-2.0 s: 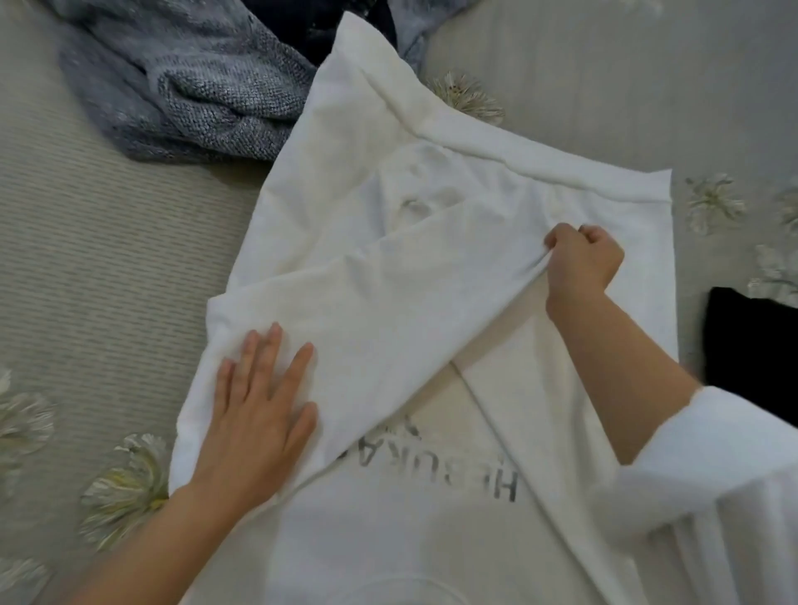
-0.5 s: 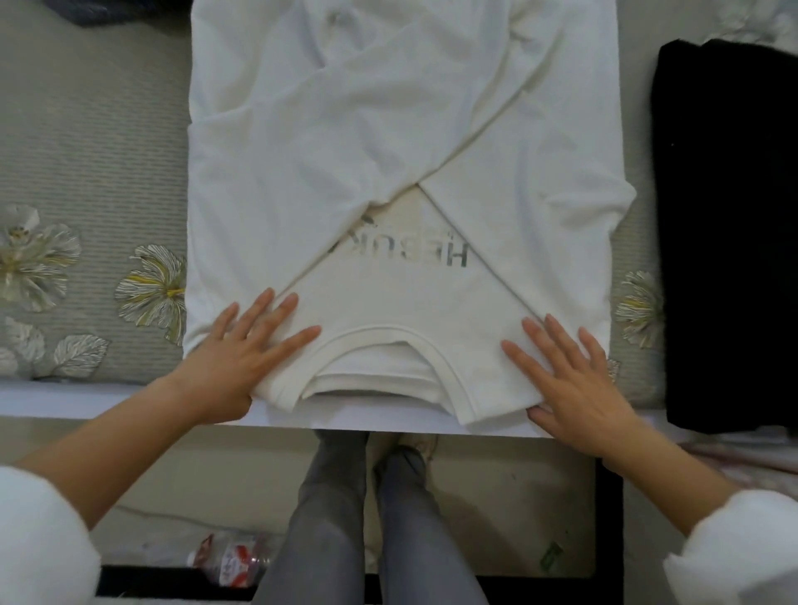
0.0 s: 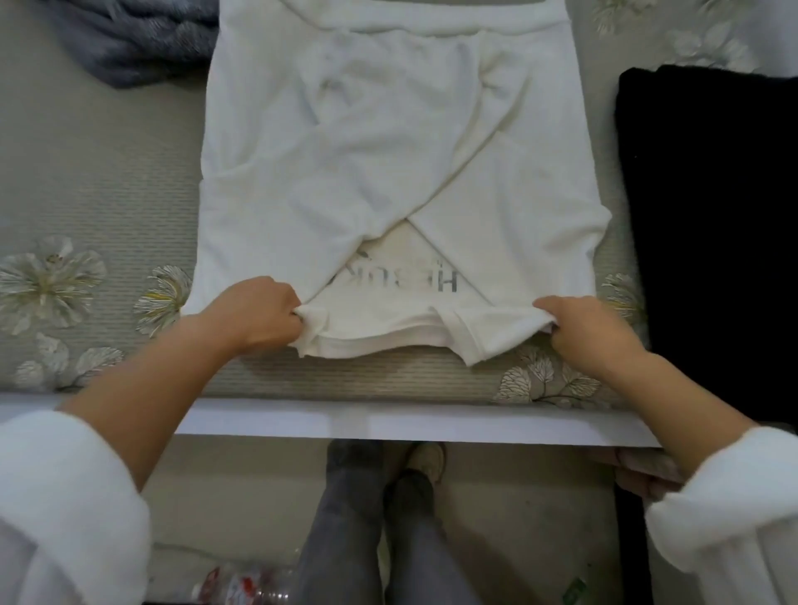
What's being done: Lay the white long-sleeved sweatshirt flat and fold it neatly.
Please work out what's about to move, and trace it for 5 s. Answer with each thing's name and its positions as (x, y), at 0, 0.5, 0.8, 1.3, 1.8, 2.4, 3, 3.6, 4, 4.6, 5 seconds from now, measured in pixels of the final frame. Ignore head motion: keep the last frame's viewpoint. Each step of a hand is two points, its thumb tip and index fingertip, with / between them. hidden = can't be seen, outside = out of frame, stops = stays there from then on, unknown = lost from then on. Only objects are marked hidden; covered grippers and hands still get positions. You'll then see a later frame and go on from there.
white long-sleeved sweatshirt: (399, 187) (408, 270) (401, 239) (392, 198) (392, 202) (400, 193) (398, 188) (319, 144) (282, 170) (291, 192) (322, 224)
left hand: (292, 320)/(275, 330) (248, 374)/(275, 370) (234, 203)/(252, 220) (280, 95)/(273, 56) (332, 139)/(321, 109) (314, 253)/(278, 232) (440, 244)/(416, 214) (321, 192)/(348, 188) (174, 212)/(221, 220) (204, 251)/(184, 241) (312, 334)/(318, 335)
right hand: (551, 323)/(534, 309) (594, 358)/(602, 358) (582, 198)/(581, 205) (510, 111)/(536, 78) (443, 130)/(460, 99) (516, 237)/(523, 202) (570, 214)/(580, 200) (373, 113)/(376, 114) (189, 196)/(219, 160) (356, 211)/(394, 200) (394, 201)/(404, 179)

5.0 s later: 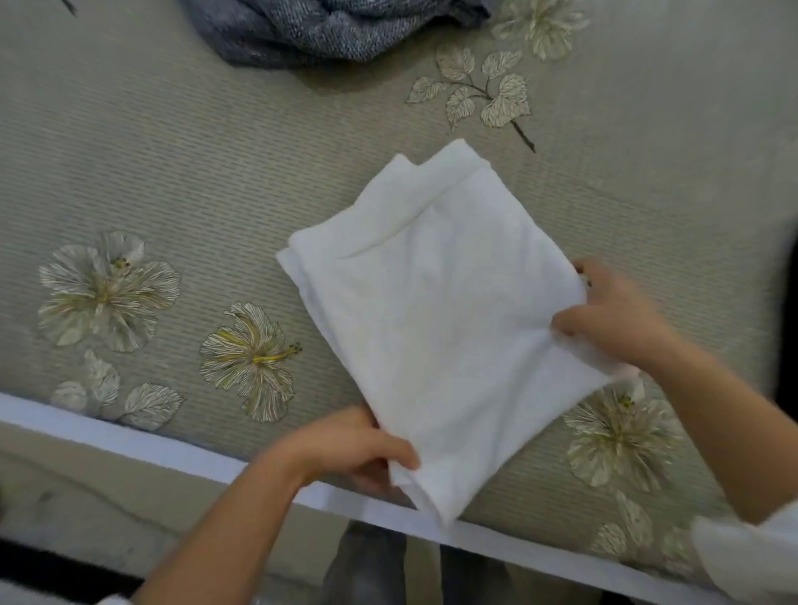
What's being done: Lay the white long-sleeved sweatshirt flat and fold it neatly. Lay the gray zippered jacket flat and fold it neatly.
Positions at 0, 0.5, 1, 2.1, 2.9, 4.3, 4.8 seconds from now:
white long-sleeved sweatshirt: (449, 318) (486, 295) (478, 321) outside outside hidden hidden
left hand: (420, 463)/(417, 451) (508, 303)/(526, 325) (418, 315)/(403, 269) outside outside (312, 197)/(300, 162) (245, 155)/(239, 119)
right hand: (545, 321)/(555, 288) (538, 331)/(575, 282) (546, 370)/(568, 338) outside outside (406, 220)/(435, 182) (344, 57)/outside

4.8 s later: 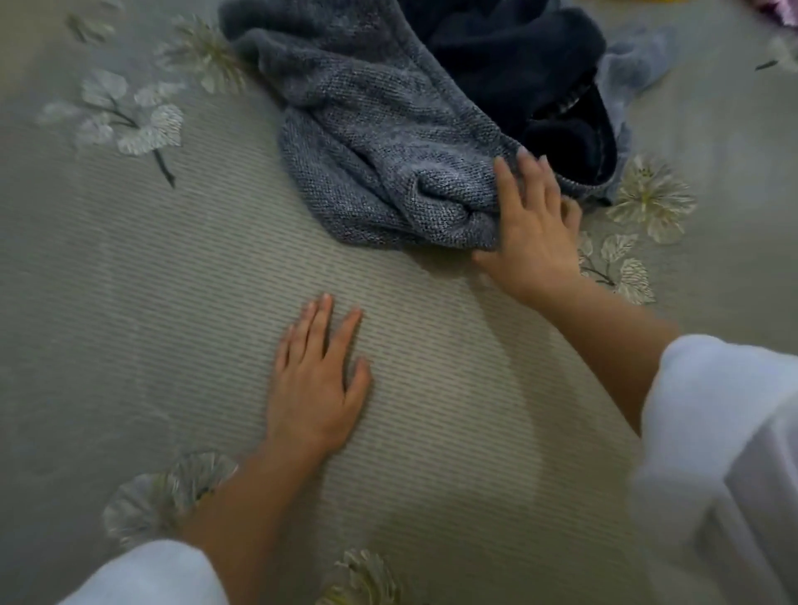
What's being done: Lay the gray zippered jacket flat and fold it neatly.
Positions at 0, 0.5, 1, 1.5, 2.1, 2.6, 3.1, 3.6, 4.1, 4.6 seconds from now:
gray zippered jacket: (449, 112) (449, 149) (448, 294) (473, 392) (689, 151) (663, 399) (614, 510) (638, 496) (552, 514) (543, 513)
left hand: (363, 355)/(351, 305) (352, 330)/(317, 279) (426, 526)/(412, 515) unknown
right hand: (475, 249)/(496, 168) (503, 301)/(539, 336) outside unknown

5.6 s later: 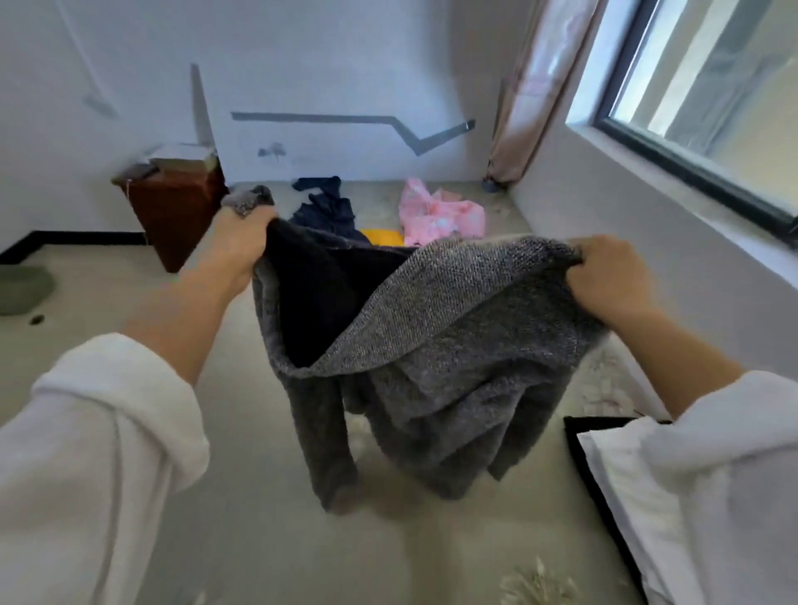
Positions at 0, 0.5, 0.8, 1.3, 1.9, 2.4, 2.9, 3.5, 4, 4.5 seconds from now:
gray zippered jacket: (418, 343) (369, 353) (368, 483) (359, 491) (375, 465) (380, 460) (382, 437) (376, 441) (379, 409) (381, 436)
left hand: (277, 204)/(269, 210) (240, 328)/(242, 329) (279, 591)/(278, 586) outside/(280, 592) (364, 565)/(370, 525) (351, 416)/(337, 400) (336, 405)/(311, 405) (330, 370)/(317, 366) (293, 331)/(298, 330) (358, 447)/(355, 432)
right hand: (585, 271)/(572, 267) (552, 347)/(519, 317) (510, 562)/(485, 553) (408, 595)/(448, 576) (391, 584)/(377, 581) (403, 407)/(423, 389) (449, 362)/(448, 366) (423, 371)/(424, 367) (450, 324)/(456, 330) (400, 443)/(410, 434)

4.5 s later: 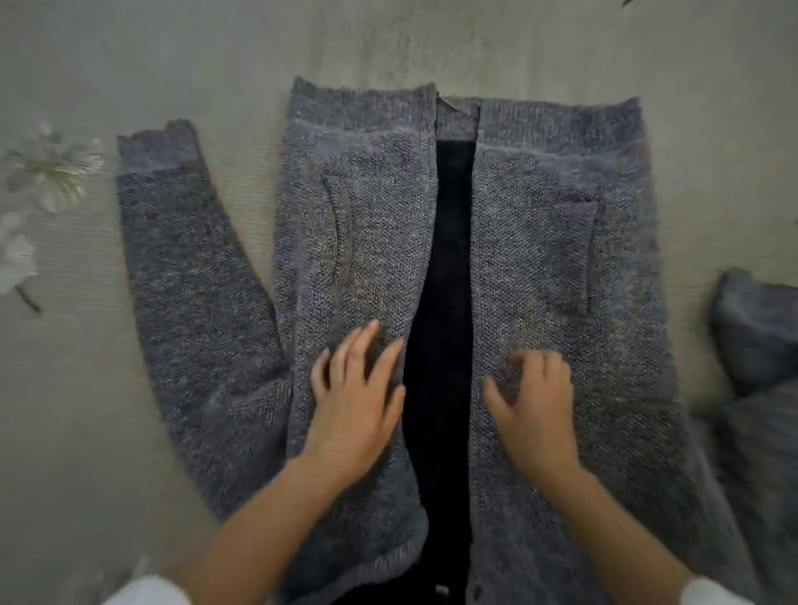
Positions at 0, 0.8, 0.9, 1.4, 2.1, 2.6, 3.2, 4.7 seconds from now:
gray zippered jacket: (449, 362) (448, 441) (449, 452) (444, 434) outside (449, 426) (461, 555) (432, 482)
left hand: (402, 385)/(397, 345) outside/(422, 572) outside/(403, 588) outside outside outside/(365, 531) outside (381, 447)/(360, 385)
right hand: (486, 379)/(508, 361) outside/(427, 564) outside/(459, 584) outside outside outside/(530, 543) outside (477, 292)/(469, 263)

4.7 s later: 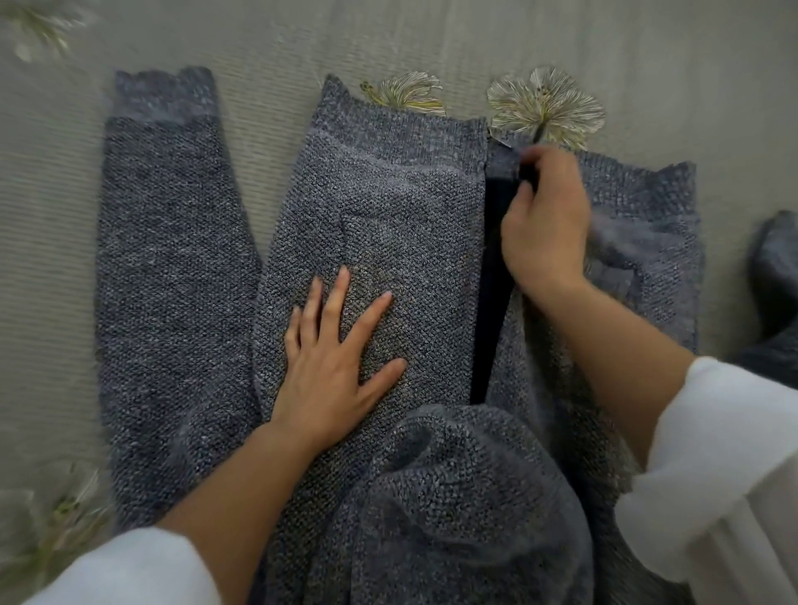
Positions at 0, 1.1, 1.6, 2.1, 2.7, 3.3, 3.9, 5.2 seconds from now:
gray zippered jacket: (461, 399) (475, 429) (471, 430) (542, 485) (508, 478) (481, 451) (447, 434) (446, 445)
left hand: (404, 357)/(384, 286) (394, 327)/(384, 285) (654, 561)/(636, 475) (683, 593)/(650, 496) outside/(599, 604) outside (174, 431)/(137, 442) (436, 563)/(427, 465)
right hand: (533, 181)/(525, 152) (573, 324)/(592, 266) outside outside (599, 456)/(599, 373) (598, 503)/(614, 430) (340, 523)/(343, 447) (559, 392)/(533, 394)

